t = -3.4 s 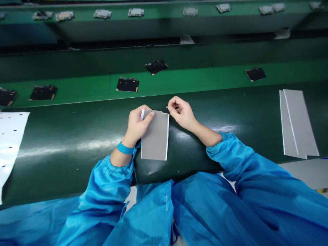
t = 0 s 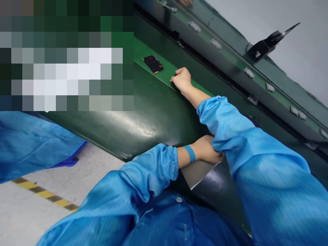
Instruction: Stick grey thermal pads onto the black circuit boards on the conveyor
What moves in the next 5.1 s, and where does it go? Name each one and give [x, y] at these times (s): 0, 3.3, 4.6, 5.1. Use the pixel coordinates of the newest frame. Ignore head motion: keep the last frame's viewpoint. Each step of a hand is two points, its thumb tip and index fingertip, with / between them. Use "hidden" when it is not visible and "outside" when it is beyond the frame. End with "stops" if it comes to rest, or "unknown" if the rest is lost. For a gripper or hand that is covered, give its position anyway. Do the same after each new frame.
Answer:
grey thermal pad sheet with white backing: hidden [198, 167] [207, 150] [203, 147]

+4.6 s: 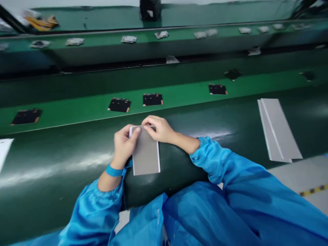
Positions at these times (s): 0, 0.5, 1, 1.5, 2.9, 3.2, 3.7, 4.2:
grey thermal pad sheet with white backing: [146, 152] [145, 150] [142, 152] [142, 153] [143, 154] [142, 154] [150, 164] [154, 166]
left hand: [140, 130]/[138, 133] [140, 128]/[138, 128] [139, 130]/[137, 134] [140, 130]/[138, 134] [141, 132]/[140, 134] [140, 131]/[140, 135] [154, 138]/[155, 140] [158, 141]/[158, 142]
right hand: [144, 127]/[143, 128] [144, 124]/[145, 125] [148, 127]/[148, 130] [147, 126]/[147, 124] [149, 128]/[144, 128] [148, 127]/[145, 125] [138, 111]/[143, 106] [89, 113]/[85, 107]

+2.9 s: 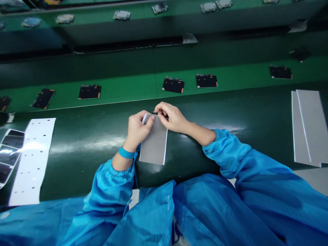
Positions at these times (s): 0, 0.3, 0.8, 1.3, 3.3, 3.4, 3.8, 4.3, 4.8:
grey thermal pad sheet with white backing: [154, 141] [153, 141] [161, 151] [164, 153] [166, 151] [167, 151] [167, 152] [167, 154] [168, 156]
left hand: [154, 118]/[152, 121] [153, 117]/[151, 121] [166, 125]/[166, 127] [170, 129]/[170, 130] [169, 128]/[172, 127] [169, 128]/[172, 127] [170, 129]/[172, 128] [172, 130]/[174, 130] [172, 131]/[174, 131]
right hand: [161, 115]/[157, 115] [160, 113]/[158, 111] [151, 95]/[157, 90] [102, 95]/[98, 89] unknown

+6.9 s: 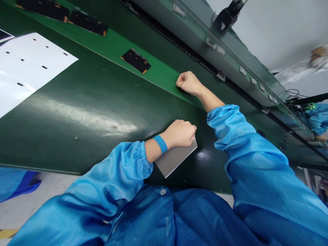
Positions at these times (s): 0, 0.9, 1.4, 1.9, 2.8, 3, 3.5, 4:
grey thermal pad sheet with white backing: [175, 155] [183, 134] [181, 135] [179, 135] [172, 147] [172, 147] [172, 147] [172, 150]
left hand: [192, 134]/[189, 135] [191, 114]/[185, 117] [188, 114]/[183, 118] [189, 116]/[183, 119] [186, 127]/[182, 131] [186, 128]/[183, 131] stops
right hand: [176, 86]/[179, 84] [193, 113]/[192, 114] [195, 112]/[195, 116] [191, 114]/[190, 112] [165, 82]/[171, 74] [169, 84]/[173, 76] [175, 88]/[177, 79] [171, 83]/[175, 76]

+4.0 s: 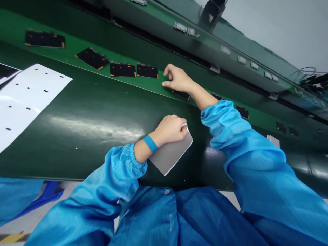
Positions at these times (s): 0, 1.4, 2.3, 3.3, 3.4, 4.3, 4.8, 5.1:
grey thermal pad sheet with white backing: [170, 150] [170, 142] [172, 130] [171, 134] stops
left hand: [183, 128]/[180, 132] [181, 119]/[176, 124] [178, 106]/[169, 115] [174, 109]/[168, 116] [174, 110]/[168, 116] [175, 111]/[169, 118] stops
right hand: [162, 85]/[164, 77] [159, 84]/[164, 76] [179, 104]/[180, 106] [166, 92]/[163, 83] [167, 93]/[164, 84] [173, 96]/[173, 88] [165, 87]/[169, 85] [165, 85]/[168, 85]

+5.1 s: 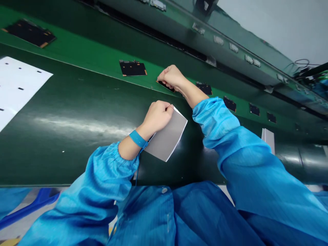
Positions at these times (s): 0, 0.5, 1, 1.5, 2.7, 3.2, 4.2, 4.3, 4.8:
grey thermal pad sheet with white backing: [167, 134] [167, 134] [167, 131] [168, 125] [167, 129] [169, 123] [166, 126] stops
left hand: [171, 107]/[164, 115] [172, 107]/[165, 116] [170, 105]/[163, 113] [172, 98]/[167, 105] [173, 108]/[170, 110] [175, 102]/[167, 108] [175, 107]/[169, 108] [174, 108]/[168, 109] [175, 110]/[168, 112]
right hand: [158, 80]/[162, 80] [166, 83]/[168, 83] [172, 87]/[173, 83] [173, 102]/[174, 101] [171, 103]/[171, 105] [181, 109]/[184, 103] [185, 93]/[189, 86] [187, 93]/[190, 85] [192, 97]/[194, 89]

